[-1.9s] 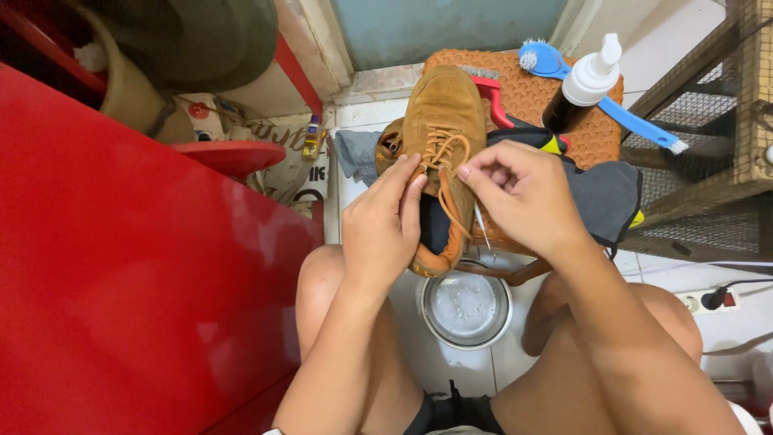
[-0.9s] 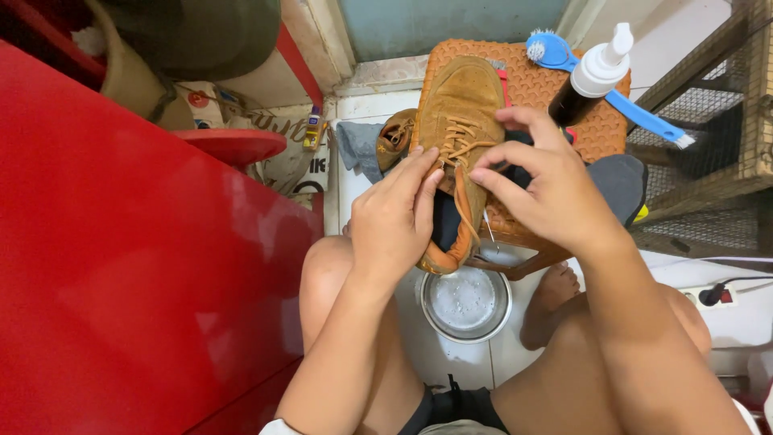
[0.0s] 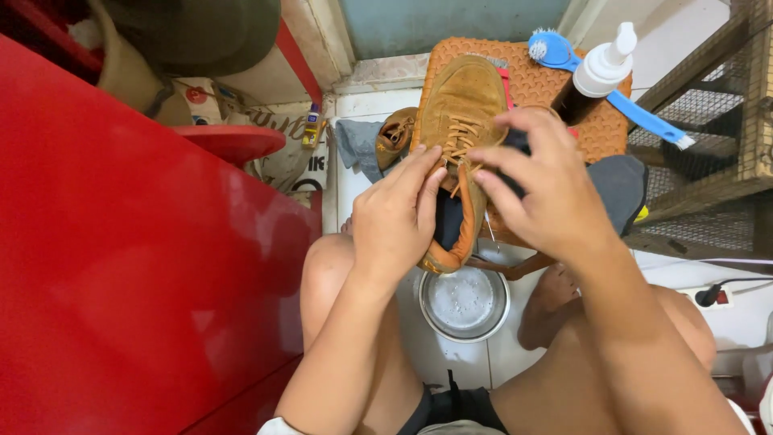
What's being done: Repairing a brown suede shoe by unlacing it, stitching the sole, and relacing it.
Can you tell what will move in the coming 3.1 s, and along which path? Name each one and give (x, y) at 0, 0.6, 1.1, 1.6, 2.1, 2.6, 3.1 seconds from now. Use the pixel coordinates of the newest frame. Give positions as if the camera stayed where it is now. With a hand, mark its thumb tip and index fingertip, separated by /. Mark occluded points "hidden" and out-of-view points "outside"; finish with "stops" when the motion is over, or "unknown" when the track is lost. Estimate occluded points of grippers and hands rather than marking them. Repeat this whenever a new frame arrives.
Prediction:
brown suede shoe: (459, 157) (465, 156) (473, 158) (473, 159) (466, 149) (474, 164) (474, 163)
tan shoelace: (463, 147) (475, 139) (475, 139) (475, 139) (473, 141) (481, 142) (480, 142)
left hand: (438, 173)/(438, 150) (455, 179)/(447, 154) (449, 180)/(453, 156) (460, 161)/(460, 160) (463, 176)/(459, 166) stops
right hand: (480, 170)/(473, 153) (472, 200)/(496, 136) (510, 181)/(511, 143) (496, 188)/(498, 150) (477, 157)/(477, 154) (495, 122)/(489, 147) (513, 128)/(500, 107)

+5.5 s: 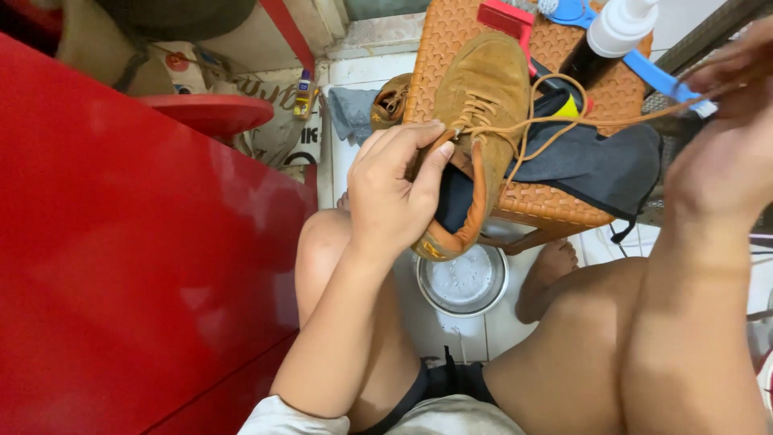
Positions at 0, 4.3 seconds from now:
brown suede shoe: (476, 139) (438, 183)
left hand: (446, 144)/(443, 134) (402, 132)/(394, 132)
right hand: (757, 57)/(722, 71) (459, 354)/(460, 351)

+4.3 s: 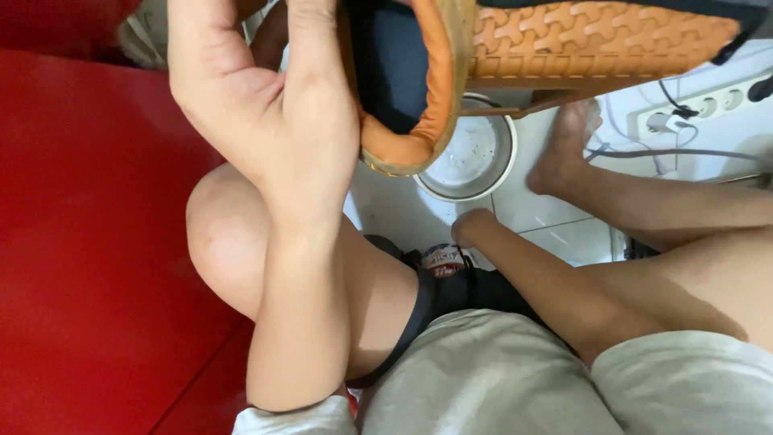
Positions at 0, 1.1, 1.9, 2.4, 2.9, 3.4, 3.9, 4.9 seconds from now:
brown suede shoe: (405, 66) outside outside outside outside outside outside outside
tan shoelace: hidden outside outside outside outside outside outside (458, 28)
left hand: outside outside (341, 13)/outside outside outside outside unknown
right hand: (466, 238)/(465, 234) outside outside outside (513, 12)/outside (554, 77)/outside (497, 44)/outside (480, 116)/(487, 48)

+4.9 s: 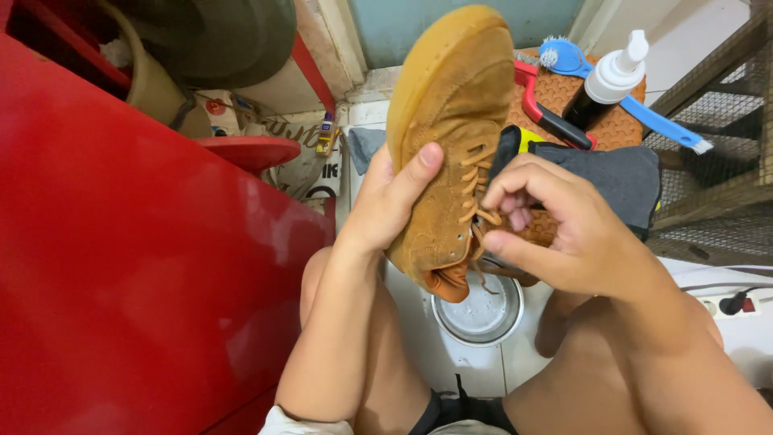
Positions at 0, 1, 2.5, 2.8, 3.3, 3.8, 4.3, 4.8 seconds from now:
brown suede shoe: (447, 151) (441, 151) (444, 147) (414, 140) (448, 142) (451, 147) stops
tan shoelace: (481, 203) (475, 182) (482, 191) (510, 198) (486, 168) (492, 173) (498, 176) (501, 174)
left hand: (434, 148)/(449, 130) (428, 134)/(450, 118) (433, 133)/(449, 116) (399, 121)/(414, 96) (449, 137)/(452, 123) (450, 138)/(454, 126) (464, 144)/(458, 125) (462, 142)/(452, 118)
right hand: (487, 234)/(491, 212) (493, 194)/(488, 187) (522, 195)/(521, 204) (642, 132)/(632, 147) (496, 185)/(483, 187) (495, 190)/(485, 182) (491, 202)/(500, 190) (493, 190)/(507, 191)

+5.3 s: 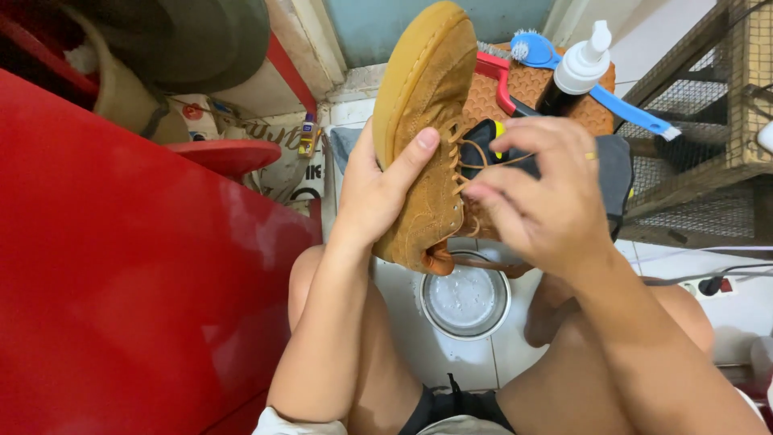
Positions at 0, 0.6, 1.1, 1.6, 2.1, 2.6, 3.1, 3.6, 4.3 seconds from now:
brown suede shoe: (424, 139) (437, 135) (424, 136) (442, 140) (448, 147) (430, 146) (440, 146) (442, 151) (436, 144)
left hand: (428, 134)/(419, 110) (443, 138)/(423, 118) (419, 128)/(427, 108) (432, 134)/(448, 118) (448, 145)/(446, 128) (431, 143)/(432, 124) (440, 139)/(442, 128) (439, 141)/(445, 131) (430, 133)/(445, 111)
right hand: (480, 175)/(490, 180) (462, 189)/(480, 196) (493, 170)/(496, 156) (484, 179)/(486, 170) (482, 185)/(486, 181) (474, 186)/(477, 172) (482, 181)/(487, 173) (484, 193)/(487, 184) (537, 129)/(541, 135)

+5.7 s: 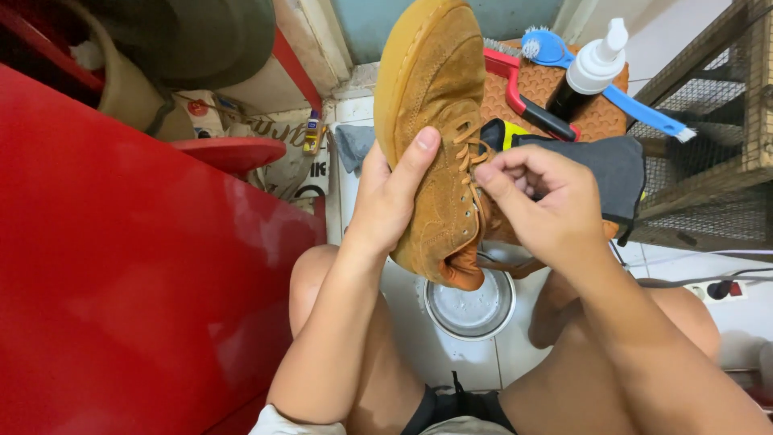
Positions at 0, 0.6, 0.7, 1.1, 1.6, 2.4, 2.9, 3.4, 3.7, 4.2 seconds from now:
brown suede shoe: (432, 143) (435, 146) (434, 145) (441, 146) (444, 145) (432, 143) (415, 141) (432, 141) (444, 149) (438, 148)
left hand: (430, 134)/(441, 116) (429, 137)/(446, 121) (431, 137)/(446, 120) (439, 140)/(448, 122) (444, 141)/(444, 122) (425, 131)/(438, 117) (410, 128)/(418, 107) (433, 135)/(438, 116) (441, 141)/(447, 127) (438, 140)/(443, 124)
right hand: (482, 171)/(488, 176) (489, 169)/(492, 185) (483, 172)/(490, 178) (503, 167)/(503, 168) (505, 173)/(511, 184) (521, 155)/(519, 162) (511, 160)/(516, 123) (471, 179)/(466, 168) (485, 193)/(483, 191) (470, 196)/(472, 185)

